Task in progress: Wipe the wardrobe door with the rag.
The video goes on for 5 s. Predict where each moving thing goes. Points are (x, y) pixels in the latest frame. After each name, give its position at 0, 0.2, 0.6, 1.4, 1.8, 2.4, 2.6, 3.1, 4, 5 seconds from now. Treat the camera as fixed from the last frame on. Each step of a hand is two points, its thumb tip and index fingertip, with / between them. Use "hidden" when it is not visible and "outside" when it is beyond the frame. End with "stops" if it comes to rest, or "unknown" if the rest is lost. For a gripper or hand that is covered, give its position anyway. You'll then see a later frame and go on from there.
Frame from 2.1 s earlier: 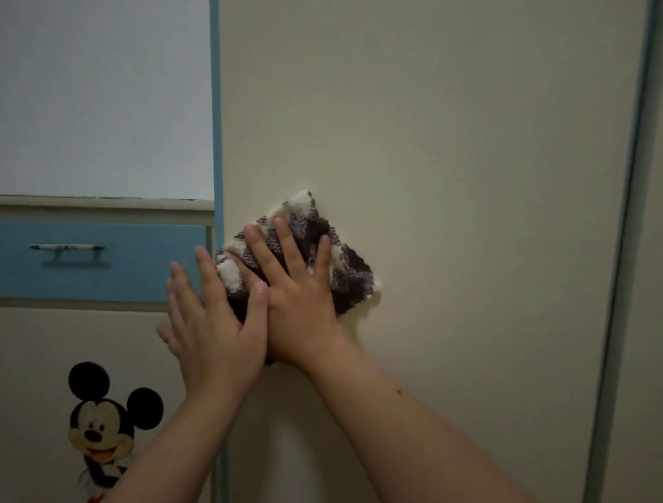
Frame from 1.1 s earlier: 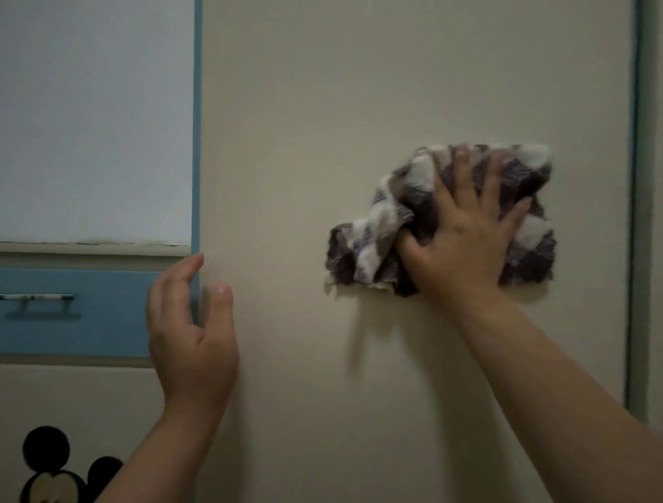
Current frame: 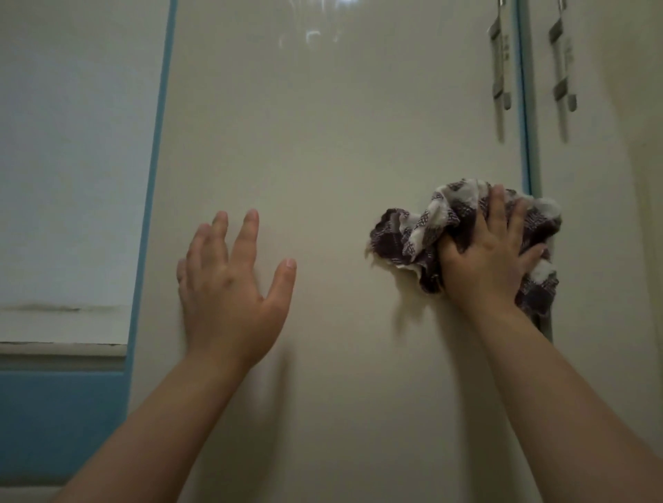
purple and white checkered rag: (471, 244) (419, 223) (260, 170) (380, 24) outside outside outside outside outside outside
left hand: (288, 260)/(250, 206) (267, 246)/(224, 187) (299, 131)/(260, 91) outside outside outside outside outside outside outside
right hand: (439, 233)/(467, 187) (377, 209)/(411, 162) (226, 181)/(214, 121) outside/(361, 4) outside outside outside outside outside outside

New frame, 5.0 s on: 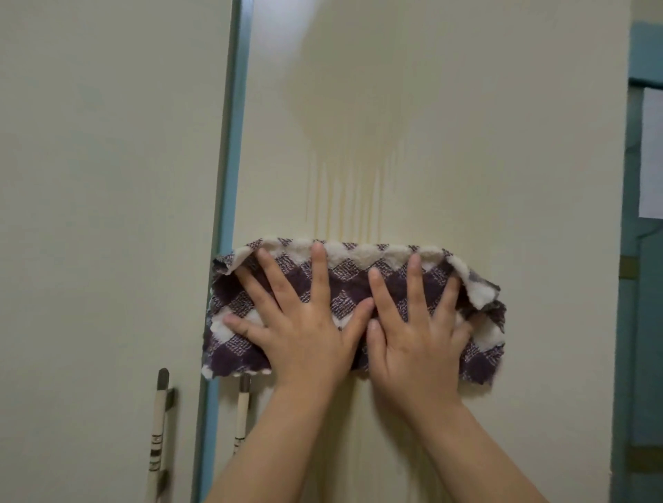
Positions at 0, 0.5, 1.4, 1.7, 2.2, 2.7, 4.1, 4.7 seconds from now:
purple and white checkered rag: (352, 309) (359, 180) outside outside outside outside (532, 20) (491, 28)
left hand: (370, 290)/(314, 248) (378, 162)/(325, 102) outside outside outside outside (529, 19)/outside (474, 31)/outside
right hand: (374, 317)/(373, 267) (377, 186)/(380, 138) outside outside outside outside (550, 1)/outside (497, 10)/outside

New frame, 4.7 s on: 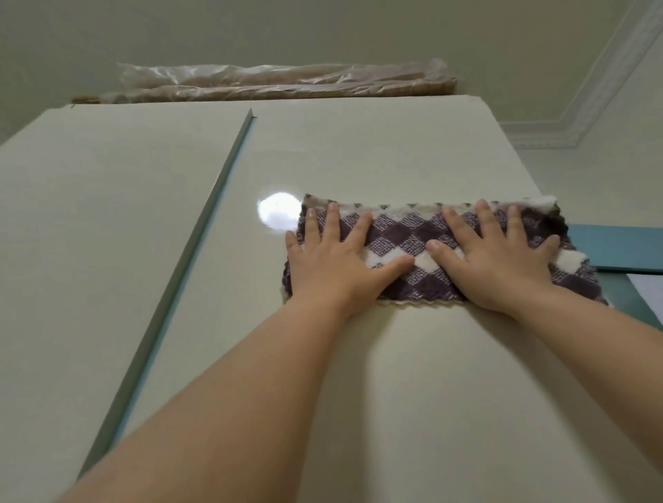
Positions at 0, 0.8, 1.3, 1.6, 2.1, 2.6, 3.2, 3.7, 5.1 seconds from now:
purple and white checkered rag: (430, 252) (291, 310) (315, 315) (418, 302) (486, 377) (492, 466) (323, 451) outside outside
left hand: (410, 257)/(369, 204) (264, 318)/(233, 251) (315, 290)/(275, 247) (436, 283)/(378, 233) (512, 355)/(432, 283) (494, 445)/(415, 337) (320, 440)/(269, 340) outside outside
right hand: (429, 239)/(445, 202) (295, 296)/(318, 246) (322, 308)/(342, 253) (438, 302)/(463, 243) (518, 381)/(546, 303) (503, 466)/(537, 373) (323, 455)/(366, 364) outside outside

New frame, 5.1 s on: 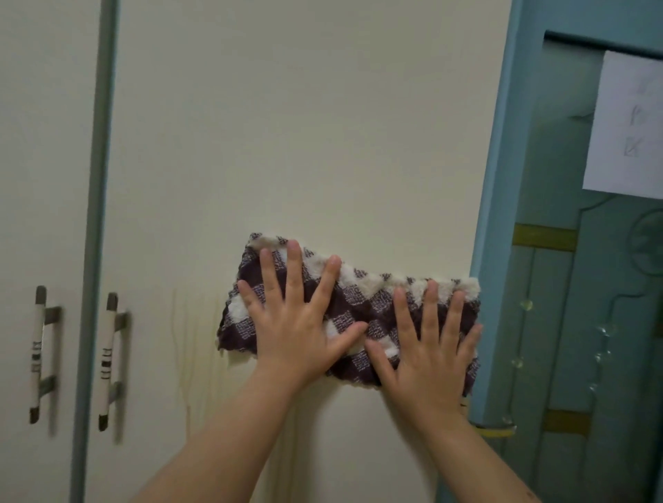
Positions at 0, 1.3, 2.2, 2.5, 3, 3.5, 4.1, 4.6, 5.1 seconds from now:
purple and white checkered rag: (352, 322) (238, 348) (277, 361) (351, 353) (348, 424) (320, 455) (203, 453) (180, 457) (151, 445)
left hand: (364, 316)/(328, 251) (239, 337)/(211, 278) (284, 350)/(254, 295) (358, 344)/(336, 290) (357, 415)/(332, 356) (314, 443)/(288, 387) (195, 449)/(169, 392) (169, 466)/(160, 400) (141, 493)/(142, 419)
right hand: (370, 334)/(404, 284) (258, 355)/(279, 310) (300, 363)/(320, 319) (369, 357)/(389, 311) (372, 430)/(394, 382) (334, 455)/(357, 399) (221, 452)/(237, 395) (164, 459)/(229, 395) (152, 423)/(171, 387)

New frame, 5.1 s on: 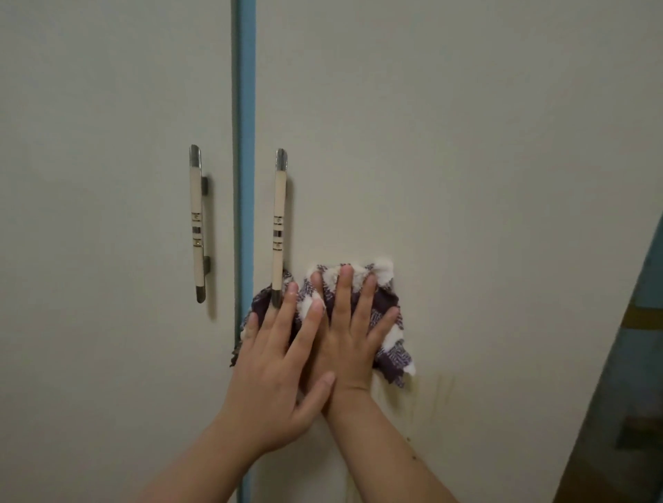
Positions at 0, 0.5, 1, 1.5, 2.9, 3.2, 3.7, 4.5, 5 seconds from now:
purple and white checkered rag: (326, 322) (422, 329) (510, 357) (409, 376) (486, 414) (525, 453) (411, 444) (300, 463) (354, 491)
left hand: (331, 362)/(319, 294) (449, 347)/(422, 285) (558, 379)/(501, 310) (396, 419)/(373, 342) (279, 455)/(254, 411) (294, 471)/(259, 416) (222, 473)/(243, 418) outside/(258, 453) (320, 501)/(277, 454)
right hand: (312, 306)/(332, 267) (423, 314)/(447, 275) (501, 350)/(550, 306) (369, 353)/(416, 303) (451, 422)/(479, 363) (495, 450)/(529, 406) (382, 449)/(410, 408) (251, 488)/(253, 440) (320, 501)/(316, 471)

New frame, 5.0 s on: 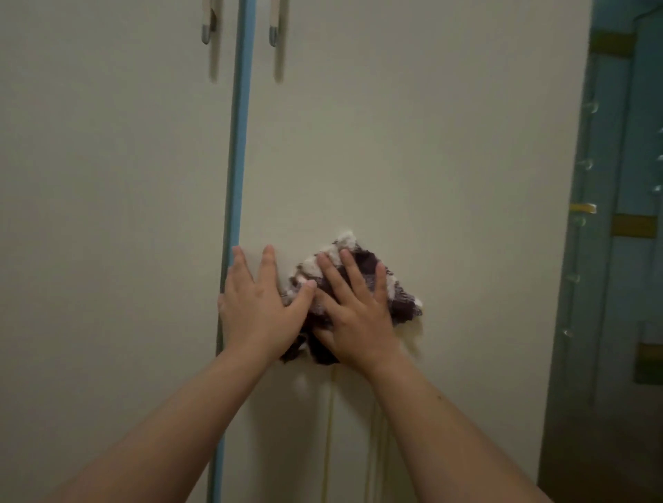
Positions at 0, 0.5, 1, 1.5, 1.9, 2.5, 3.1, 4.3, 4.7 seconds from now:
purple and white checkered rag: (347, 299) (504, 317) (447, 384) (296, 346) (280, 374) (346, 428) (486, 469) (273, 478) outside
left hand: (310, 276)/(266, 240) (306, 280)/(268, 247) (278, 282)/(242, 247) (225, 315)/(216, 276) (250, 348)/(236, 307) (282, 392)/(239, 348) (282, 397)/(242, 354) (247, 465)/(231, 414) outside/(239, 440)
right hand: (310, 313)/(306, 274) (471, 316)/(488, 273) (416, 378)/(440, 335) (258, 359)/(264, 307) (232, 391)/(234, 341) (309, 440)/(306, 398) (454, 463)/(476, 417) (226, 491)/(236, 445) outside/(226, 480)

